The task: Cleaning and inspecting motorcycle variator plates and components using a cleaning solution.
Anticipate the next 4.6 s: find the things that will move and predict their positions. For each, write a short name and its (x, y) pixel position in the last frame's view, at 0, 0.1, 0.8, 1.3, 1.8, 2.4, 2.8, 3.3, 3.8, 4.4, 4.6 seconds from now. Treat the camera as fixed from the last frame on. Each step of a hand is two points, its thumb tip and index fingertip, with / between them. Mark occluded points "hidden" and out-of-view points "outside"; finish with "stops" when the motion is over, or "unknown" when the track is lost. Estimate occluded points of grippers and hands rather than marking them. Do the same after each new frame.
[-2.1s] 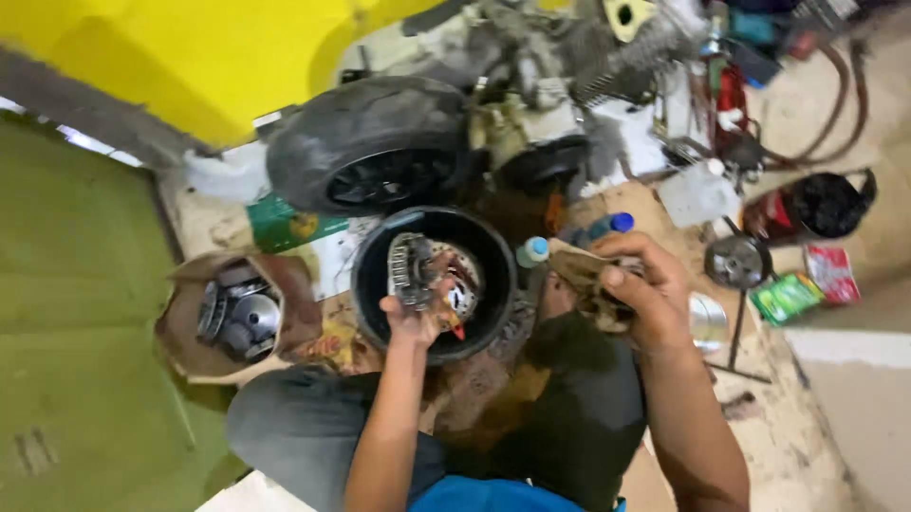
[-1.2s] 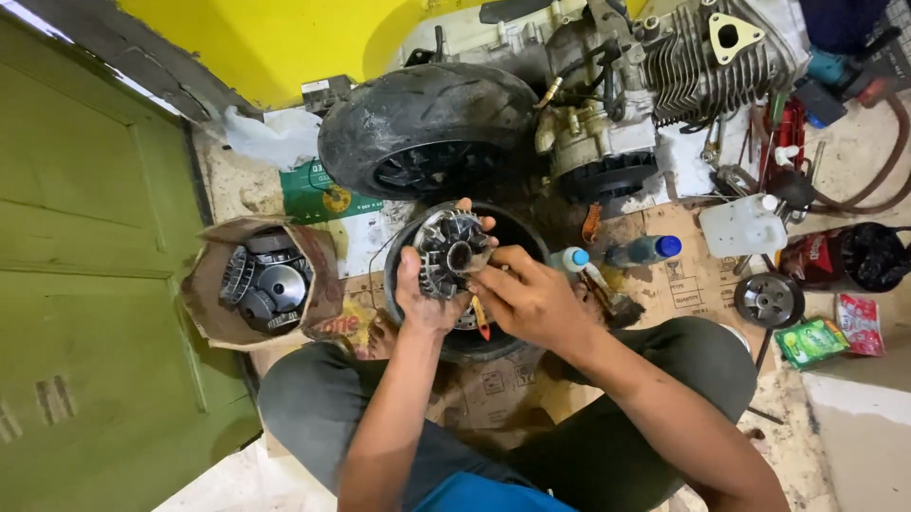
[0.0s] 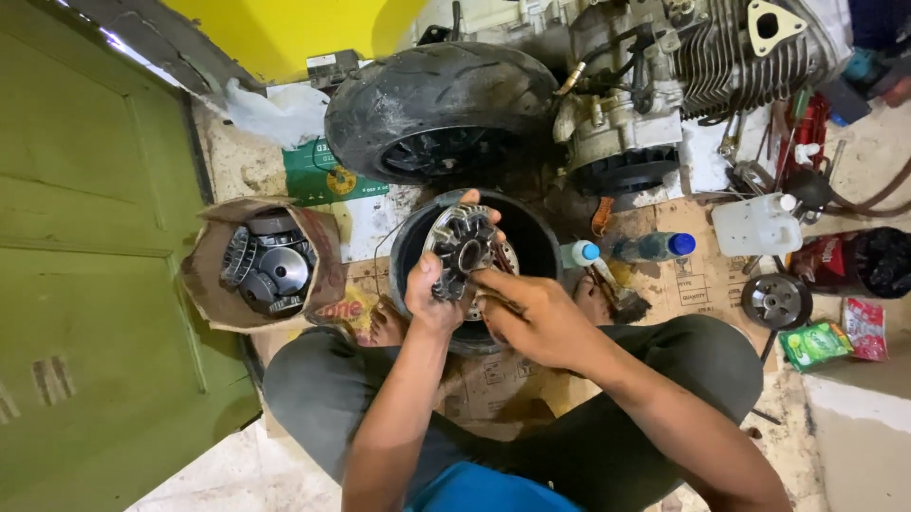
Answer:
round finned metal variator pulley: (460, 253) (459, 253) (457, 247) (439, 254) (448, 263) (461, 243) (479, 249) (476, 258) (482, 261) (489, 254) (488, 256)
dirty brown rag: (494, 306) (506, 344) (480, 319) (459, 280) (472, 309) (471, 282) (511, 347) (478, 299) (487, 357) (502, 370) (498, 304)
left hand: (425, 257)/(472, 196) (424, 277)/(468, 197) (412, 258)/(461, 189) (392, 277)/(438, 190) (411, 299)/(451, 199) (445, 257)/(467, 194) (450, 262)/(485, 202) (449, 273)/(480, 203) (442, 277)/(477, 204) (454, 264)/(485, 201) (456, 269)/(475, 199)
right hand: (482, 302)/(468, 282) (483, 302)/(467, 282) (483, 318)/(455, 308) (466, 314)/(456, 290) (473, 312)/(454, 296) (480, 304)/(461, 283) (486, 299)/(469, 296) (485, 312)/(468, 300) (481, 314)/(459, 283) (489, 290)/(474, 278) (469, 307)/(468, 275)

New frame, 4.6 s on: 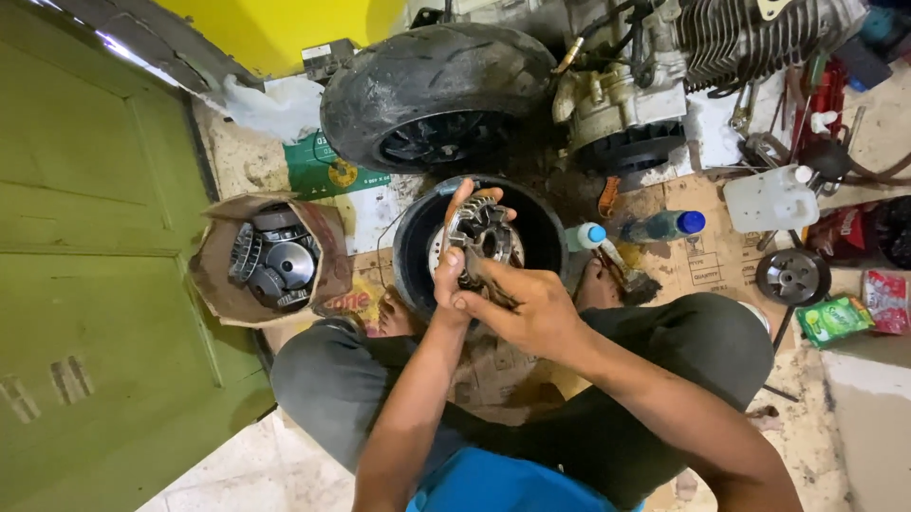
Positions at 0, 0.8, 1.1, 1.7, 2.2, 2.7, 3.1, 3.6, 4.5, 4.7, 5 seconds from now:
round finned metal variator pulley: (481, 242) (446, 234) (441, 240) (457, 241) (479, 248) (459, 240) (473, 260) (482, 263) (483, 268) stops
dirty brown rag: (492, 290) (513, 310) (477, 297) (501, 293) (530, 352) (540, 297) (491, 248) (500, 267) (499, 264) (496, 271) (506, 277)
left hand: (449, 256)/(465, 184) (408, 245)/(459, 171) (409, 268)/(435, 176) (414, 268)/(475, 178) (475, 308)/(485, 197) (477, 294)/(437, 198) (454, 304)/(482, 198) (452, 282)/(505, 206) (449, 230)/(517, 256) (456, 234)/(509, 265) (472, 233)/(509, 266)
right hand: (463, 294)/(461, 262) (514, 246)/(498, 246) (465, 305)/(459, 287) (509, 268)/(498, 268) (504, 278)/(478, 261) (541, 246)/(508, 247) (492, 274)/(484, 248) (475, 302)/(482, 276) (477, 289)/(486, 265) (482, 281)/(484, 268) (487, 280)/(490, 273)

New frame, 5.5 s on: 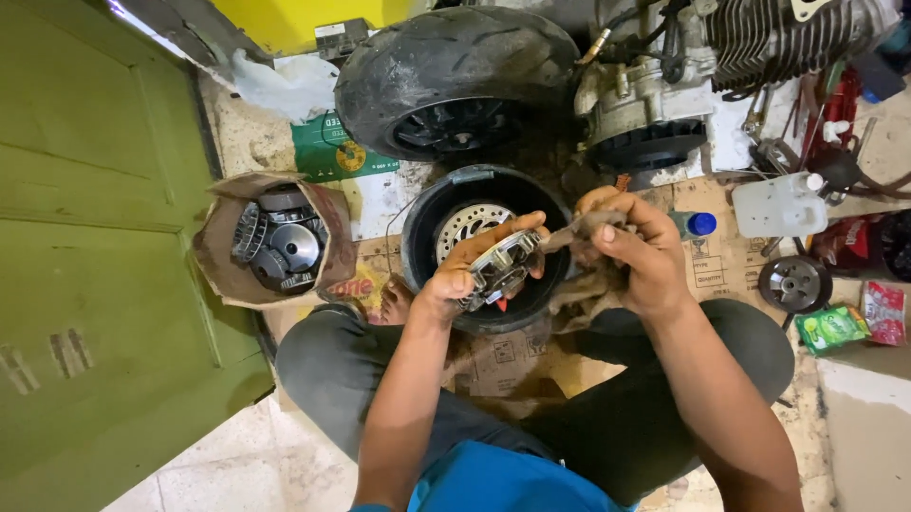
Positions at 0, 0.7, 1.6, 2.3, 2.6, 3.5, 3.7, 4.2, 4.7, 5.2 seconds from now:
round finned metal variator pulley: (503, 267) (467, 232) (463, 236) (474, 216) (479, 207) (470, 224) (470, 225) (464, 219) (456, 228) (470, 214)
dirty brown rag: (587, 270) (495, 252) (477, 276) (503, 334) (511, 236) (502, 327) (505, 339) (485, 257) (494, 354) (502, 232)
left hand: (466, 285)/(535, 218) (424, 251)/(463, 164) (430, 276)/(452, 180) (431, 252)/(437, 183) (400, 201)/(469, 153) (436, 264)/(455, 181) (429, 258)/(454, 179) (426, 246)/(451, 172) (433, 279)/(431, 190) (430, 211)/(476, 160)
right hand: (598, 229)/(595, 234) (493, 283)/(487, 270) (480, 300)/(462, 280) (502, 270)/(488, 252) (512, 253)/(493, 235) (492, 277)/(483, 241) (501, 271)/(488, 238) (496, 277)/(474, 256) (487, 296)/(467, 252) (505, 258)/(480, 231)

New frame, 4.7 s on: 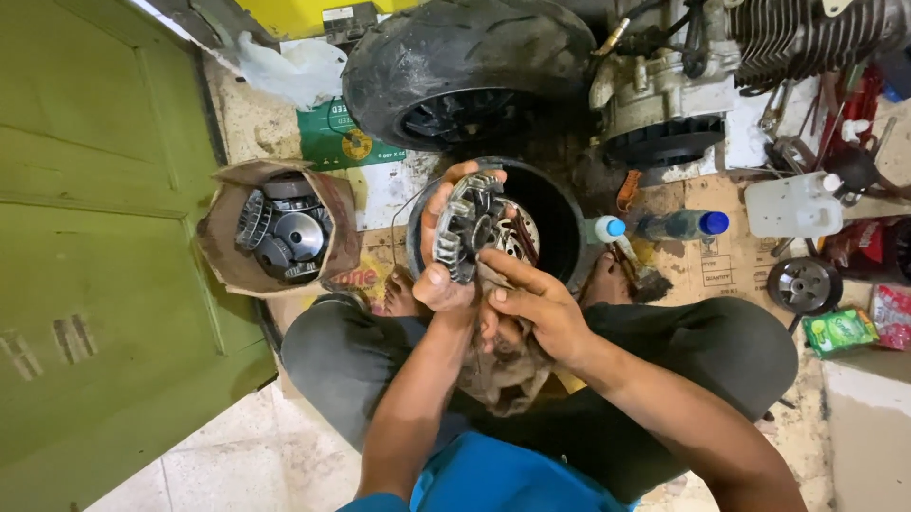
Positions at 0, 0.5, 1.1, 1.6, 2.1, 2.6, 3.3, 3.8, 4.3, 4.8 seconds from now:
round finned metal variator pulley: (470, 226) (482, 212) (453, 208) (459, 209) (467, 219) (476, 224) (483, 222) (471, 216) (488, 224) (495, 234)
dirty brown rag: (504, 356) (515, 231) (531, 273) (529, 288) (495, 257) (522, 325) (514, 354) (522, 329) (506, 349) (491, 277)
left hand: (444, 278)/(445, 187) (442, 207)/(490, 155) (403, 211)/(448, 149) (414, 206)/(456, 149) (423, 232)/(461, 157) (427, 242)/(469, 160) (466, 253)/(472, 167) (446, 246)/(443, 155) (453, 244)/(477, 171) (454, 259)/(482, 186)
right hand: (498, 296)/(479, 250) (517, 258)/(493, 229) (562, 229)/(544, 206) (534, 243)/(531, 231) (501, 271)/(487, 255) (518, 274)/(501, 255) (499, 293)/(473, 265) (546, 258)/(529, 230) (494, 275)/(475, 266) (485, 293)/(472, 265)

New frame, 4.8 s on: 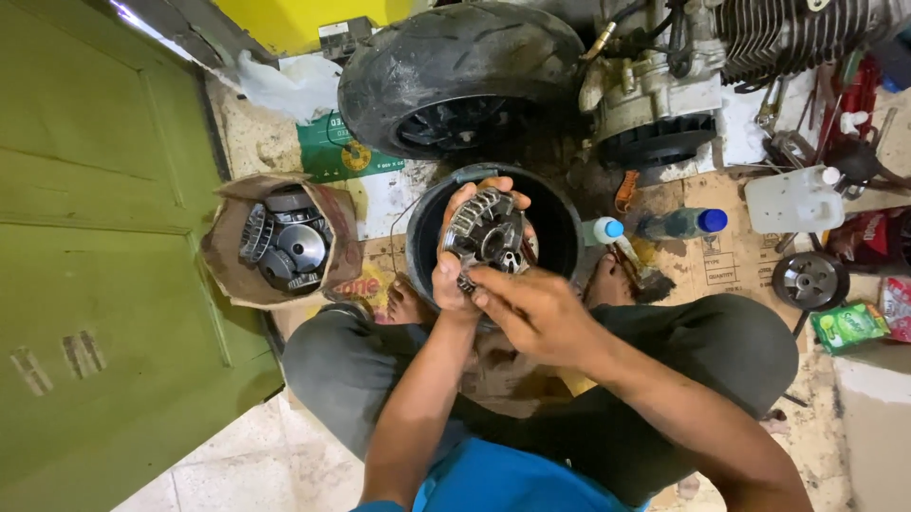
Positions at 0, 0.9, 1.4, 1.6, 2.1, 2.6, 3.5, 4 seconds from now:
round finned metal variator pulley: (484, 236) (508, 232) (489, 231) (488, 233) (511, 238) (510, 239) (495, 214) (483, 229)
dirty brown rag: (481, 279) (531, 311) (538, 289) (563, 271) (526, 273) (524, 251) (603, 217) (544, 207)
left hand: (444, 262)/(470, 190) (434, 212)/(492, 168) (459, 212)/(505, 191) (454, 213)/(502, 191) (498, 212)/(503, 202) (502, 216)/(500, 200) (431, 201)/(459, 189) (445, 203)/(479, 169)
right hand: (476, 294)/(462, 268) (516, 268)/(518, 253) (504, 280)/(526, 272) (588, 249)/(569, 230) (535, 254)/(514, 237) (538, 247)/(531, 233) (693, 149)/(691, 178) (488, 210)/(484, 181)

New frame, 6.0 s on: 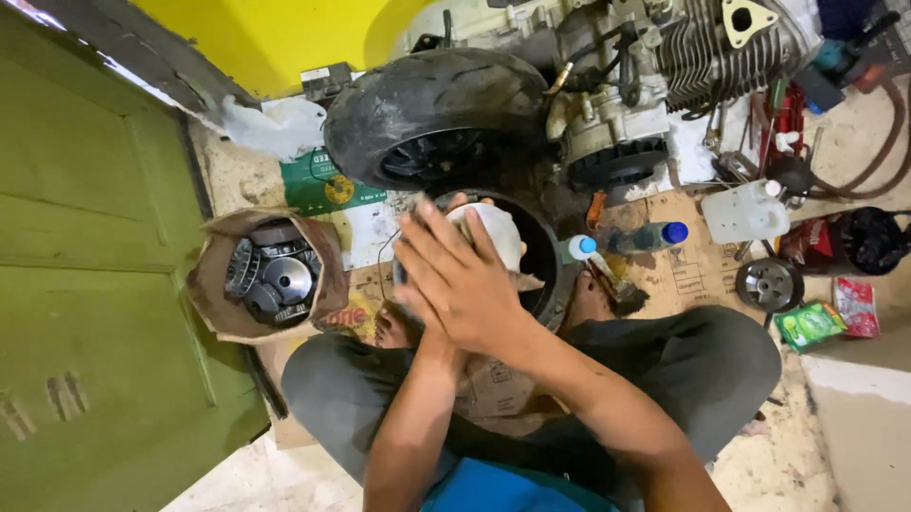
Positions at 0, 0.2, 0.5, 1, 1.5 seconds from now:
round finned metal variator pulley: (483, 240) (473, 239) (493, 260) (510, 248) (498, 248)
dirty brown rag: (491, 263) (476, 225) (477, 205) (527, 291) (598, 289)
left hand: (494, 218)/(438, 211) (429, 227)/(454, 199) (461, 236)/(481, 244) (472, 229)/(496, 216) (448, 225)/(486, 188)
right hand: (398, 289)/(399, 237) (453, 287)/(449, 241) (498, 209)/(492, 178) (432, 306)/(418, 273) (525, 311)/(581, 219)

